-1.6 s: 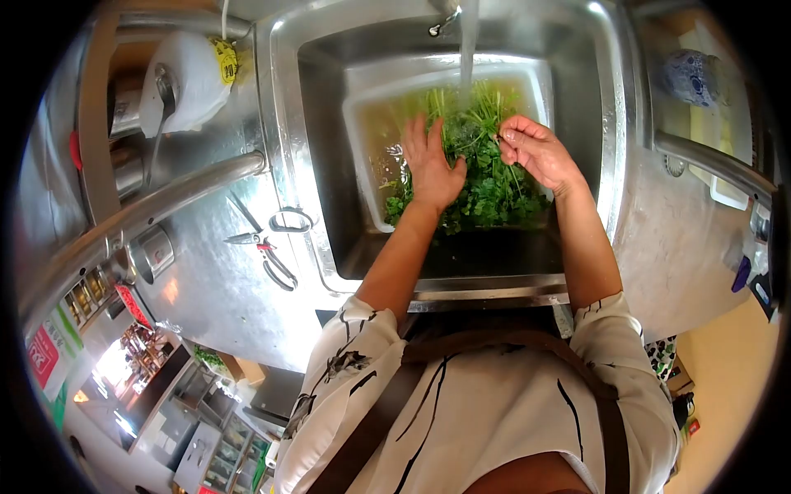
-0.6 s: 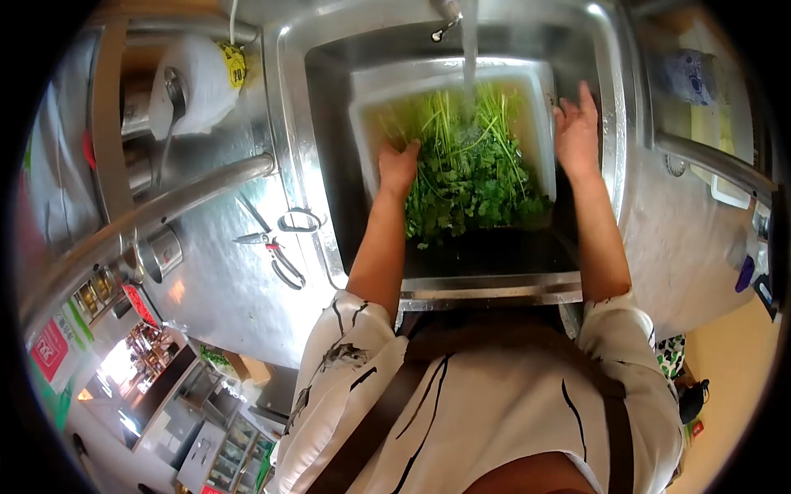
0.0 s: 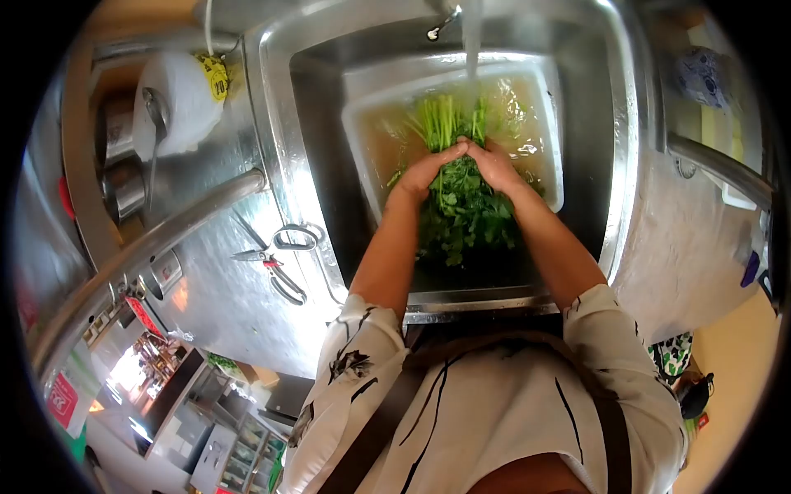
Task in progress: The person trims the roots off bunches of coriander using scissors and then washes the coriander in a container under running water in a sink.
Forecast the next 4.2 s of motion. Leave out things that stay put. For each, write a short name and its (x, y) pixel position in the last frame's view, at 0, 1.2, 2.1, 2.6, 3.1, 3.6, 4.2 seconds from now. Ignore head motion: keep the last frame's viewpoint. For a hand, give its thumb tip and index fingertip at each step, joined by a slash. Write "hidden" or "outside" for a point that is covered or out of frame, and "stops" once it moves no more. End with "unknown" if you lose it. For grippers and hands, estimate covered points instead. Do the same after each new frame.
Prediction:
bunch of coriander: (462, 179) (410, 266) (310, 314) (298, 324) (295, 340) (285, 343) (287, 360)
white plastic tub: (452, 148) (452, 148) (452, 148) (452, 148) (451, 160) (453, 165) (471, 271)
left hand: (465, 150)/(445, 148) (389, 248)/(390, 207) (264, 336)/(257, 288) (249, 348)/(236, 306) (249, 359)/(229, 311) (238, 363)/(220, 317) (233, 385)/(220, 341)
right hand: (461, 142)/(466, 135) (424, 284)/(411, 205) (449, 186)/(440, 163) (504, 116)/(499, 95) (470, 216)/(466, 195) (493, 235)/(480, 227) (497, 272)/(493, 257)

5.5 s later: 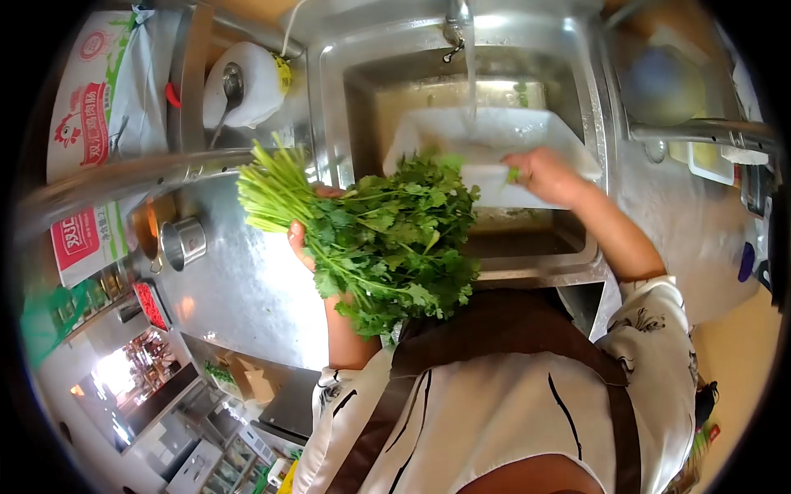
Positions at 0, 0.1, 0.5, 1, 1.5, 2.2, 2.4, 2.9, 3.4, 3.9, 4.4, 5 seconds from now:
bunch of coriander: (368, 237) (355, 240) (327, 262) (406, 218) (480, 176) (477, 177) (473, 185) (484, 183) (482, 180) (478, 182) (472, 177) (484, 179)
white plastic tub: (489, 158) (484, 167) (477, 196) (471, 158) (474, 155) (470, 166) stops
left hand: (294, 224)/(313, 190) (273, 237)/(289, 197) (251, 268)/(255, 227) (352, 178)/(376, 155) (478, 139)/(458, 137) (475, 218)/(471, 199) (479, 223)/(477, 208) (461, 156)/(438, 154) (443, 161)/(429, 162) (445, 159)/(447, 164) (447, 175)/(427, 170) (440, 178)/(432, 176)
right hand: (514, 179)/(503, 164) (519, 161)/(512, 148) (510, 199)/(502, 184) (491, 218)/(484, 210) (496, 202)/(483, 191) (519, 171)/(526, 160) (479, 170)/(502, 150) (514, 172)/(507, 172) (511, 145)/(513, 145) (493, 153)/(490, 157) (472, 154)/(472, 139) (514, 141)/(515, 137)

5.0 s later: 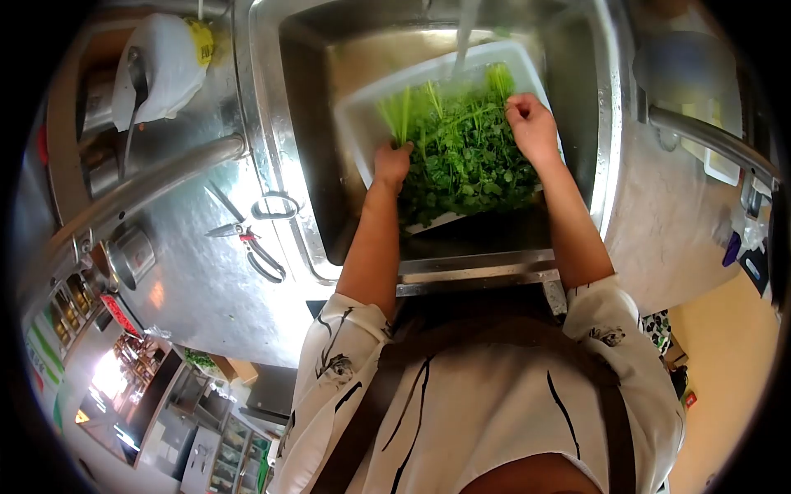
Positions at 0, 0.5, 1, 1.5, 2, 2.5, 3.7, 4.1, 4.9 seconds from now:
left hand: (410, 148)/(400, 144) (412, 144)/(390, 137) (439, 144)/(446, 137) (404, 142)/(412, 135) (384, 163)/(394, 156) (378, 156)/(399, 148) (421, 137)/(402, 140) (417, 135)/(398, 136) (408, 144)/(399, 139)
right hand: (508, 108)/(509, 102) (511, 95)/(513, 93) (470, 203)/(471, 183) (490, 169)/(489, 154) (445, 147)/(444, 141) (442, 152)/(444, 146) (557, 143)/(567, 122) (514, 120)/(521, 111) (534, 110)/(528, 108)

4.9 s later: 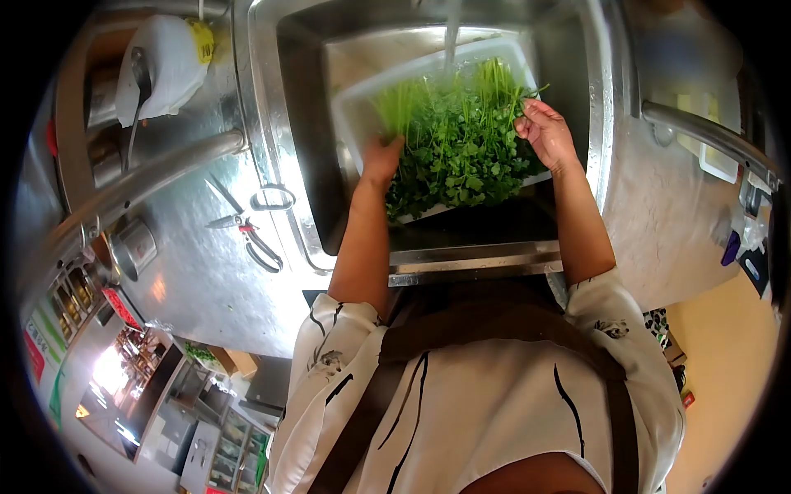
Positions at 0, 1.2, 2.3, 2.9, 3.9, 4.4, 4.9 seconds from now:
left hand: (402, 138)/(395, 134) (445, 116)/(436, 118) (427, 150)/(400, 120) (392, 202)/(375, 180) (380, 207)/(369, 193) (405, 238)/(389, 227) (409, 252)/(391, 238)
right hand: (525, 105)/(520, 102) (474, 101)/(470, 96) (480, 112)/(479, 109) (479, 107)/(479, 84) (494, 359)/(497, 356) (497, 379)/(492, 379) (524, 341)/(520, 346)

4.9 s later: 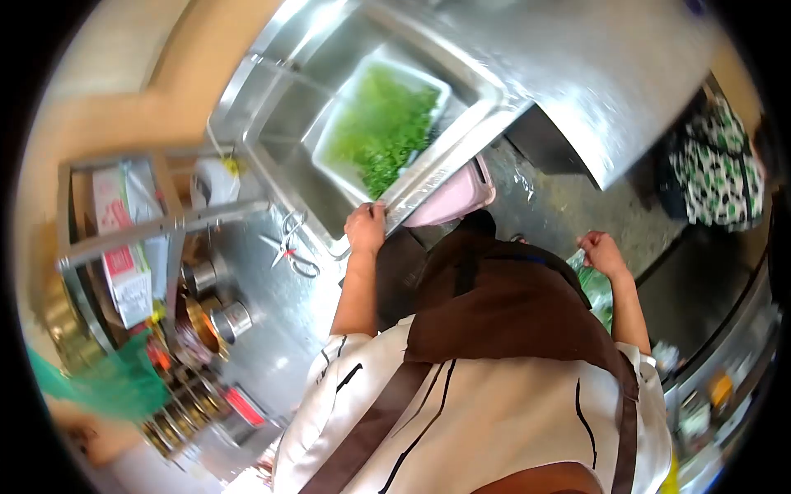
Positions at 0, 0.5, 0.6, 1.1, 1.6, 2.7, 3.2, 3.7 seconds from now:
left hand: (380, 204)/(372, 208) (345, 162)/(349, 170) (349, 156)/(357, 164) (359, 133)/(367, 140) (368, 130)/(375, 137) (357, 143)/(356, 152) (360, 121)/(363, 134) (350, 135)/(353, 146)
right hand: (579, 238)/(584, 250) (398, 101)/(407, 93) (382, 103)/(397, 84) (373, 117)/(390, 113) (349, 121)/(375, 113) (355, 103)/(346, 105) (364, 104)/(392, 91) (379, 108)/(395, 94)

